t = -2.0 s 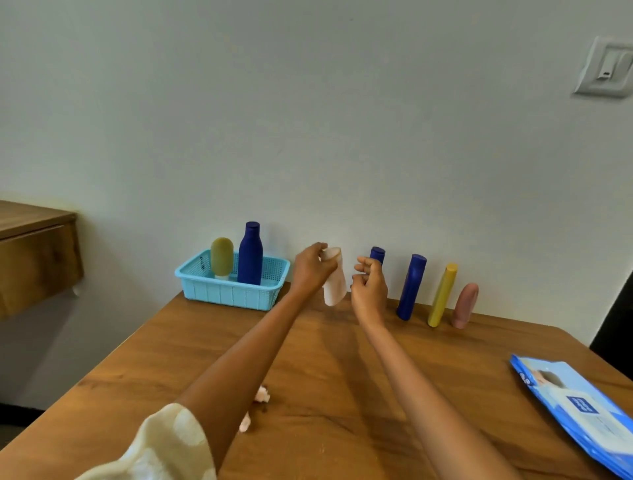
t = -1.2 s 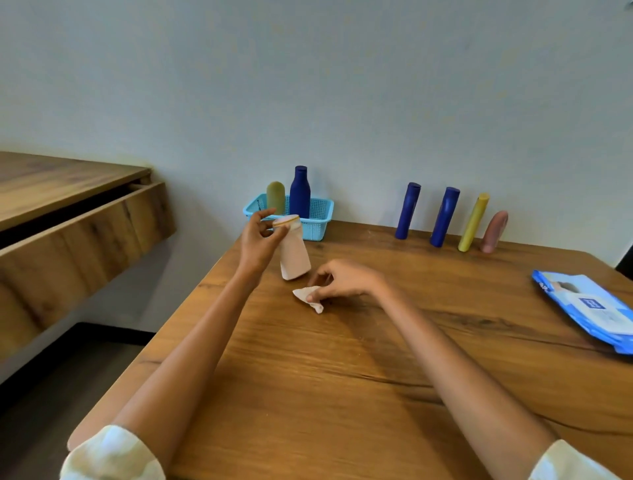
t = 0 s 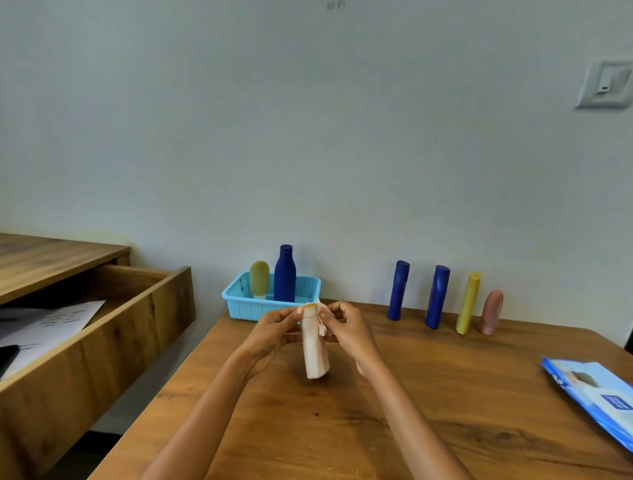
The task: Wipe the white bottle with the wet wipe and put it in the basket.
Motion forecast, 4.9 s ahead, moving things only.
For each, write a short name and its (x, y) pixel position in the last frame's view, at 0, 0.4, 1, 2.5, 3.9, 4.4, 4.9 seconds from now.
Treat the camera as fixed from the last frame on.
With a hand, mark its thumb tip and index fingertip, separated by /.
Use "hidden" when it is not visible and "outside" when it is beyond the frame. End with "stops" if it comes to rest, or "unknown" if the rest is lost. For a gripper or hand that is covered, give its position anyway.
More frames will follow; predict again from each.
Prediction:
white bottle: (314, 342) (315, 344) (347, 309) (389, 287) (379, 272) (382, 269) (385, 272)
crumpled white wet wipe: (322, 320) (324, 318) (359, 305) (394, 283) (389, 272) (392, 274) (386, 260)
left hand: (301, 309)/(312, 310) (310, 317)/(316, 312) (338, 282)/(342, 279) (376, 261)/(385, 258) (364, 251)/(365, 239) (372, 245)/(368, 235) (376, 247)/(372, 236)
right hand: (320, 308)/(321, 310) (323, 309)/(324, 309) (342, 288)/(346, 288) (395, 280)/(392, 273) (388, 261)/(386, 256) (392, 274)/(387, 269) (386, 255)/(383, 250)

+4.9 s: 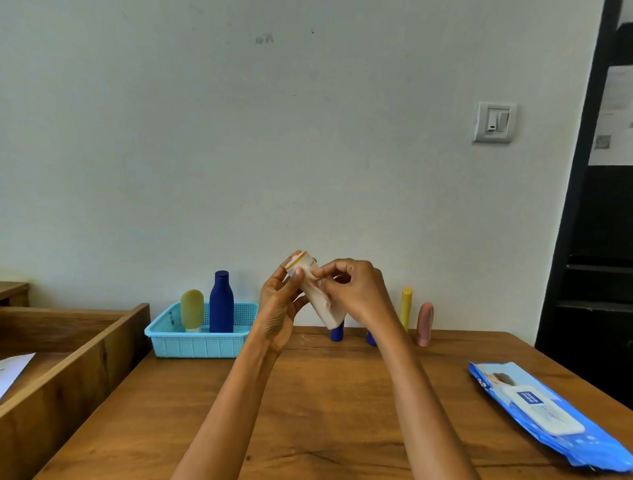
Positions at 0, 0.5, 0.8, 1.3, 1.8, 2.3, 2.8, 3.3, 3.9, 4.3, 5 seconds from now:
white bottle: (316, 293) (332, 296) (333, 301) (326, 309) (317, 308) (312, 304) (313, 309) (304, 307) (329, 317) (315, 301) (314, 303)
crumpled white wet wipe: (318, 281) (338, 272) (325, 264) (321, 279) (331, 308) (339, 326) (335, 328) (318, 325) (322, 281) (324, 292) (314, 282)
left hand: (304, 268)/(304, 257) (323, 273)/(324, 258) (323, 280)/(326, 264) (317, 278)/(317, 271) (310, 276)/(303, 272) (304, 274)/(296, 272) (307, 278)/(298, 278) (303, 281)/(292, 287) (317, 285)/(327, 283) (299, 275)/(306, 272) (300, 275)/(310, 269)
right hand: (316, 276)/(313, 270) (342, 263)/(338, 256) (335, 260)/(332, 247) (327, 270)/(327, 267) (325, 290)/(324, 285) (332, 315)/(332, 314) (329, 321)/(328, 316) (309, 318)/(313, 310) (326, 272)/(325, 266) (326, 282)/(327, 284) (317, 275)/(307, 262)

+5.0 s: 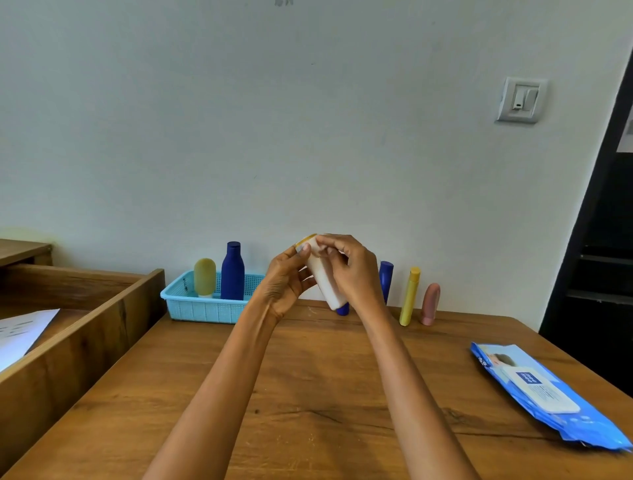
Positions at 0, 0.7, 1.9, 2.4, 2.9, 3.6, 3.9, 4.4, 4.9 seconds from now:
white bottle: (324, 274) (305, 270) (314, 259) (324, 276) (318, 282) (324, 285) (318, 285) (312, 273) (309, 274)
crumpled white wet wipe: (325, 254) (323, 275) (336, 281) (333, 277) (330, 273) (329, 259) (321, 276) (316, 260) (308, 259)
left hand: (312, 246)/(322, 242) (294, 246)/(290, 246) (297, 243)/(310, 244) (320, 256)/(318, 245) (314, 262)/(315, 248) (322, 264)/(323, 252) (314, 264)/(314, 252) (301, 253)/(310, 245) (298, 253)/(307, 247)
right hand: (329, 247)/(319, 234) (323, 271)/(320, 260) (328, 269)/(322, 268) (325, 250)/(318, 250) (329, 260)/(331, 251) (332, 250)/(331, 244) (322, 266)/(318, 260) (322, 256)/(311, 242) (310, 253)/(310, 246)

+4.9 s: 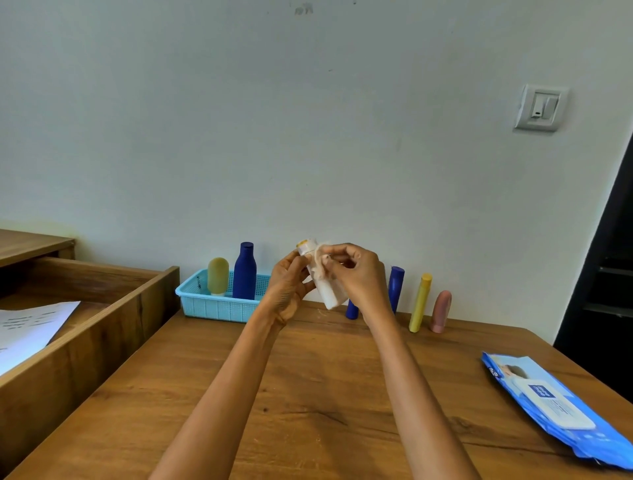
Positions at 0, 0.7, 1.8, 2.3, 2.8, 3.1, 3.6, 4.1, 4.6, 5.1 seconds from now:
white bottle: (320, 276) (313, 272) (306, 268) (313, 279) (305, 273) (314, 273) (316, 280) (316, 280) (314, 278) (305, 276)
crumpled white wet wipe: (320, 261) (327, 278) (316, 283) (311, 278) (311, 289) (335, 289) (315, 271) (326, 247) (337, 290) (325, 273)
left hand: (310, 255)/(319, 250) (302, 253)/(310, 245) (299, 251)/(301, 251) (309, 259)/(311, 259) (299, 259)/(301, 261) (304, 255)/(303, 256) (310, 261)/(319, 263) (307, 258)/(317, 254) (310, 255)/(318, 249) (302, 251)/(318, 249)
right hand: (323, 256)/(322, 249) (324, 274)/(320, 268) (315, 276)/(307, 272) (313, 274)/(313, 269) (313, 283)/(311, 275) (338, 283)/(326, 277) (324, 265)/(314, 255) (321, 253)/(314, 258) (335, 271)/(345, 297) (321, 259)/(317, 260)

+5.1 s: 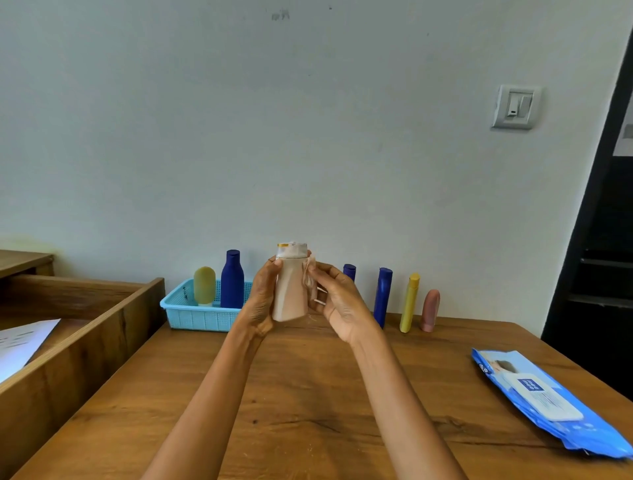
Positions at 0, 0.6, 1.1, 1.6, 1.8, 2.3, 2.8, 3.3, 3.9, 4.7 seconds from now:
white bottle: (291, 283) (307, 285) (310, 287) (311, 264) (324, 281) (335, 285) (305, 291) (293, 310) (287, 340) (275, 300)
crumpled white wet wipe: (312, 278) (320, 274) (323, 271) (310, 272) (329, 260) (337, 252) (331, 293) (307, 356) (311, 396) (314, 405)
left hand: (286, 257)/(303, 254) (302, 258)/(304, 259) (303, 256)/(304, 259) (303, 240)/(299, 244) (320, 251)/(316, 254) (333, 252)/(333, 258) (292, 262)/(283, 263) (288, 282)/(271, 281) (289, 307)/(271, 302) (277, 280)/(264, 271)
right hand: (306, 265)/(302, 265) (312, 274)/(316, 275) (324, 271)/(318, 274) (305, 293)/(311, 262) (324, 275)/(330, 251) (336, 259)/(339, 242) (332, 295)/(333, 290) (299, 334)/(299, 335) (303, 387)/(308, 392) (281, 299)/(288, 286)

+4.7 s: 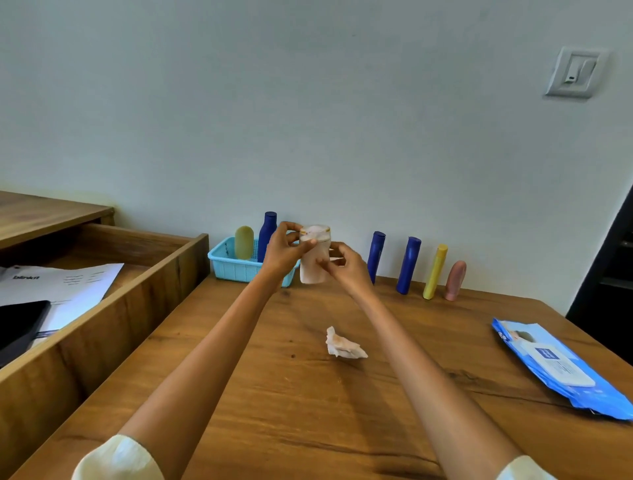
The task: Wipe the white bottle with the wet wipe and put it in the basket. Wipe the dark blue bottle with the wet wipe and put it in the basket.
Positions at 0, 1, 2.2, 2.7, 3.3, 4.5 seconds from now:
white bottle: (315, 255) (288, 244) (296, 246) stops
crumpled white wet wipe: (343, 346) (343, 346) (343, 346) (343, 346) (344, 345) (352, 235)
dark blue bottle: (375, 256) (375, 256) (375, 255) (350, 252) (329, 277) (354, 260)
left hand: (315, 240)/(302, 231) (277, 223)/(280, 236) (383, 242)/(370, 240) (347, 236)/(341, 232) (325, 250)/(323, 247) (346, 236)/(347, 238)
right hand: (317, 257)/(323, 246) (285, 242)/(303, 238) (379, 253)/(384, 243) (364, 260)/(360, 257) (344, 341)/(339, 336) (355, 240)/(355, 230)

